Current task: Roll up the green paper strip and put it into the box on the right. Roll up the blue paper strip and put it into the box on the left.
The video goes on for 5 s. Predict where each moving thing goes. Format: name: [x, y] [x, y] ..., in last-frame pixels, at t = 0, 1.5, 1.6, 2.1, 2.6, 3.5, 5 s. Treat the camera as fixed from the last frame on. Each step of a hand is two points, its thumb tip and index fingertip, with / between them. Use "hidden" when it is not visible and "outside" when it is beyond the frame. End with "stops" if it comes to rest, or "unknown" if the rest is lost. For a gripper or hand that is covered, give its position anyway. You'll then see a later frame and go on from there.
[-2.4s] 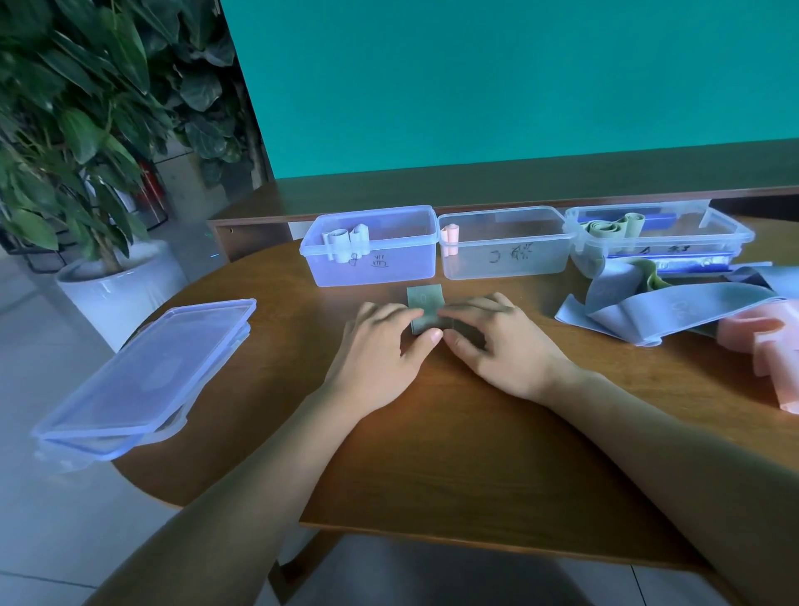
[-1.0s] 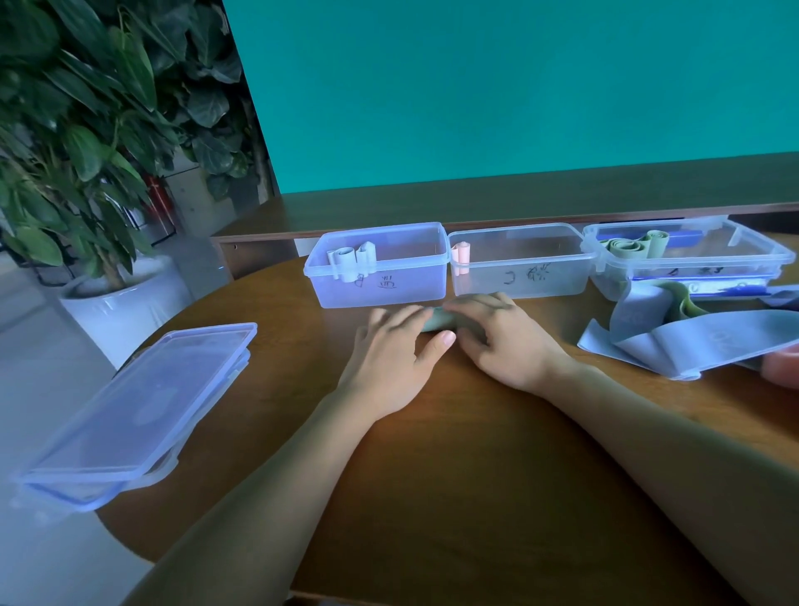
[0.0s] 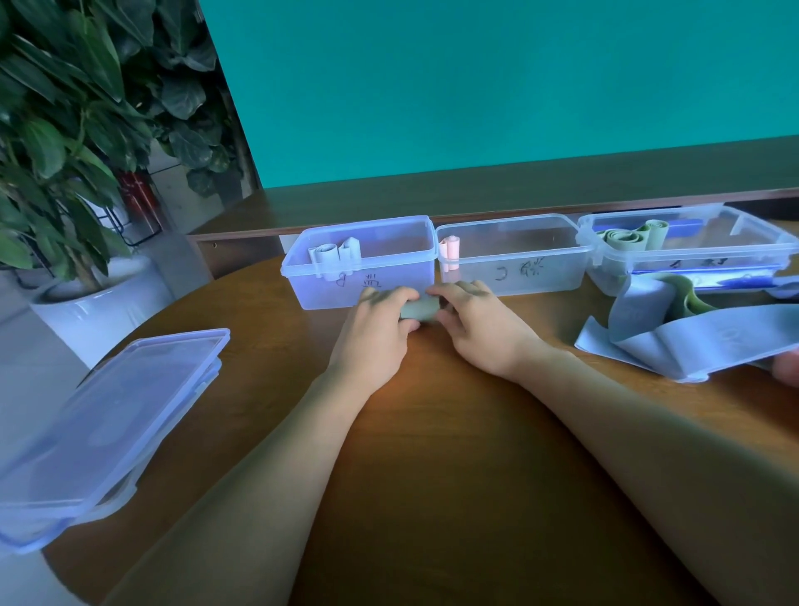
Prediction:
green paper strip: [421, 307] [742, 211] [718, 220] [679, 242] [673, 241] [675, 241] [699, 235]
blue paper strip: [637, 307] [637, 307] [637, 307] [637, 307] [637, 307] [637, 307] [669, 373]
left hand: [414, 317]/[415, 290] [648, 255]/[637, 236] [642, 258]/[629, 239] [658, 257]/[639, 245] [658, 259]/[638, 249] [659, 259]/[637, 251] [679, 349]/[683, 319]
right hand: [445, 311]/[430, 289] [759, 193]/[754, 194] [733, 201]/[731, 200] [681, 231]/[687, 226] [675, 234]/[693, 225] [678, 238]/[687, 224] [738, 370]/[742, 352]

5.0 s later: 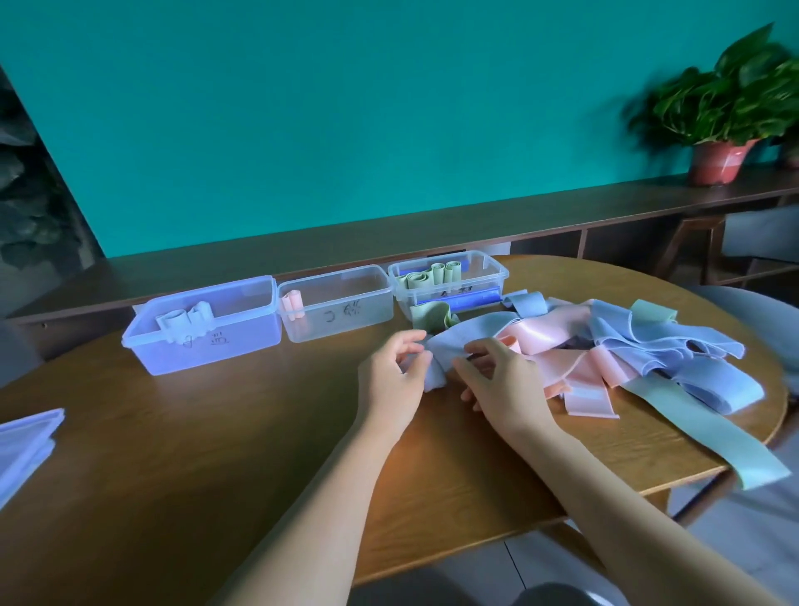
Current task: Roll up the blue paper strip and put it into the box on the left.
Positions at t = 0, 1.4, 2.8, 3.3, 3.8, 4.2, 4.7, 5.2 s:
blue paper strip: [431, 369] [315, 440] [338, 410] [274, 449] [262, 451] [240, 453] [236, 467] [238, 470]
left hand: [426, 352]/[426, 332] [298, 469]/[305, 405] [257, 370]/[270, 364] [240, 386]/[241, 372] [249, 393]/[251, 378] [242, 530]/[248, 518] [237, 565]/[238, 559] [246, 557]/[235, 564]
right hand: [459, 358]/[465, 347] [314, 425]/[315, 427] [350, 413]/[367, 410] [279, 425]/[288, 460] [267, 499]/[269, 495] [256, 561]/[260, 533] [271, 563]/[274, 552] [272, 557]/[287, 551]

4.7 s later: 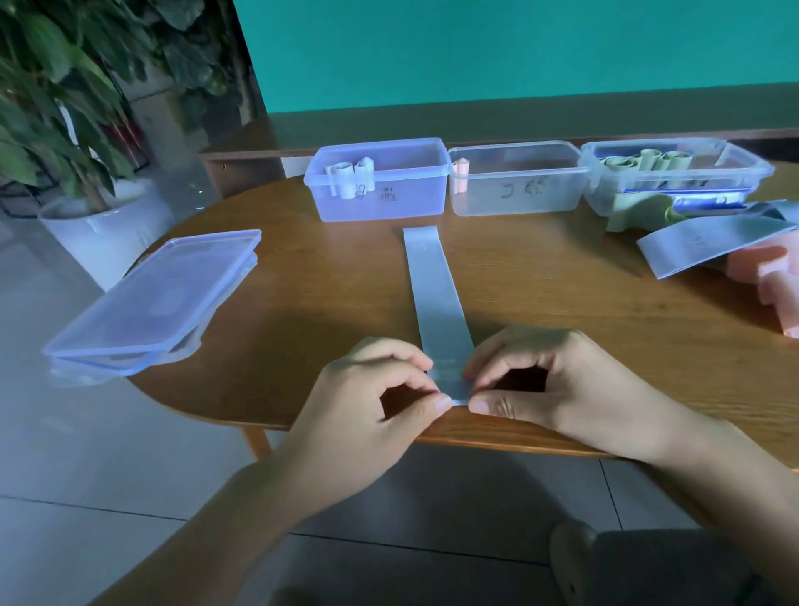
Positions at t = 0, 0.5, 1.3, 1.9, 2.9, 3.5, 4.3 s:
left hand: [443, 396]/[434, 393] [451, 393]/[434, 396] [444, 390]/[454, 394] [451, 387]/[440, 389] [446, 381]/[431, 386] [446, 382]/[433, 388] [452, 367]/[420, 385]
right hand: [478, 405]/[473, 398] [485, 400]/[487, 401] [482, 400]/[470, 405] [480, 397]/[489, 396] [475, 399]/[481, 393] [481, 402]/[486, 400] [476, 388]/[500, 392]

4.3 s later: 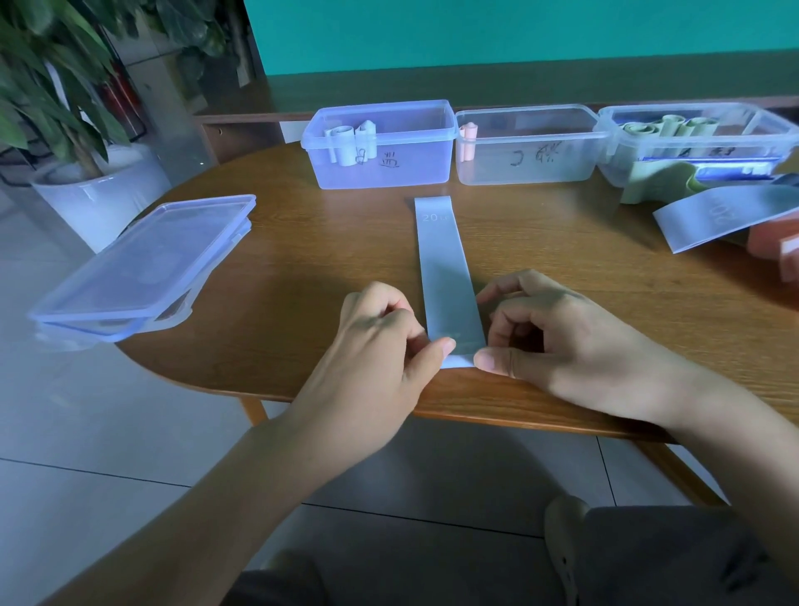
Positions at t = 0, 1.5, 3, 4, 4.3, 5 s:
blue paper strip: [446, 279] [446, 272] [446, 258] [444, 247] [443, 244] [442, 236]
left hand: [449, 338]/[416, 357] [444, 353]/[451, 332] [431, 331]/[438, 305] [425, 306]/[435, 284] [424, 291]/[437, 279] [419, 276]/[437, 256]
right hand: [474, 360]/[499, 366] [475, 346]/[460, 341] [478, 328]/[458, 310] [475, 312]/[454, 290] [477, 306]/[456, 281] [474, 290]/[453, 265]

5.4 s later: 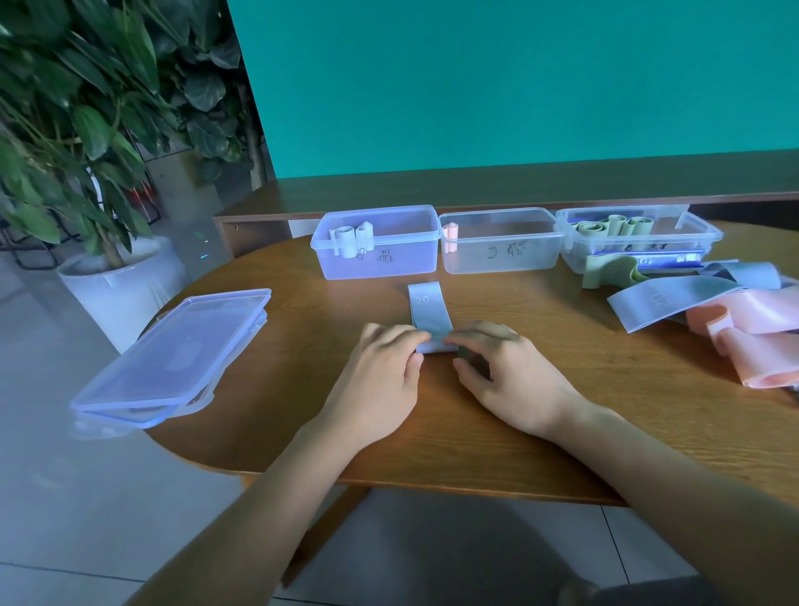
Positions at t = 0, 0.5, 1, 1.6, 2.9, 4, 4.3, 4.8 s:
blue paper strip: [432, 321] [432, 316] [431, 313] [432, 307] [430, 293] [435, 309] [438, 311] [439, 327]
left hand: [414, 351]/[428, 331] [415, 342]/[422, 323] [407, 337]/[423, 316] [410, 325]/[425, 305] [413, 309]/[420, 286] [381, 267]/[403, 280] [414, 280]/[431, 298] [401, 292]/[401, 279]
right hand: [461, 361]/[445, 337] [455, 352]/[442, 321] [456, 339]/[444, 313] [457, 330]/[442, 305] [450, 310]/[435, 288] [476, 260]/[455, 297] [472, 262]/[446, 300] [471, 273]/[449, 331]

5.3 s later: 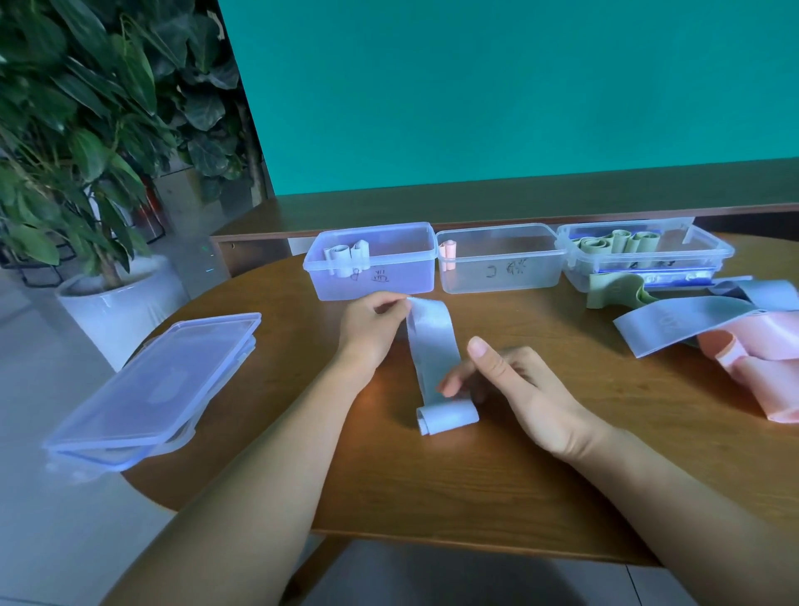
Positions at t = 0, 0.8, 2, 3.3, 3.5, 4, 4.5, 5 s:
blue paper strip: [438, 369] [437, 400] [437, 391] [434, 403] stops
left hand: [406, 300]/[411, 297] [409, 296]/[407, 283] [450, 437]/[452, 423] [426, 491]/[419, 494] [426, 483]/[420, 496] [432, 478]/[416, 488] [428, 482]/[440, 482] [433, 480]/[427, 479]
right hand: [476, 339]/[448, 395] [464, 422]/[469, 481] [477, 499]/[472, 472] [472, 491]/[481, 499] [466, 483]/[483, 494] [459, 483]/[478, 487] [473, 497]/[464, 499] [469, 489]/[472, 487]

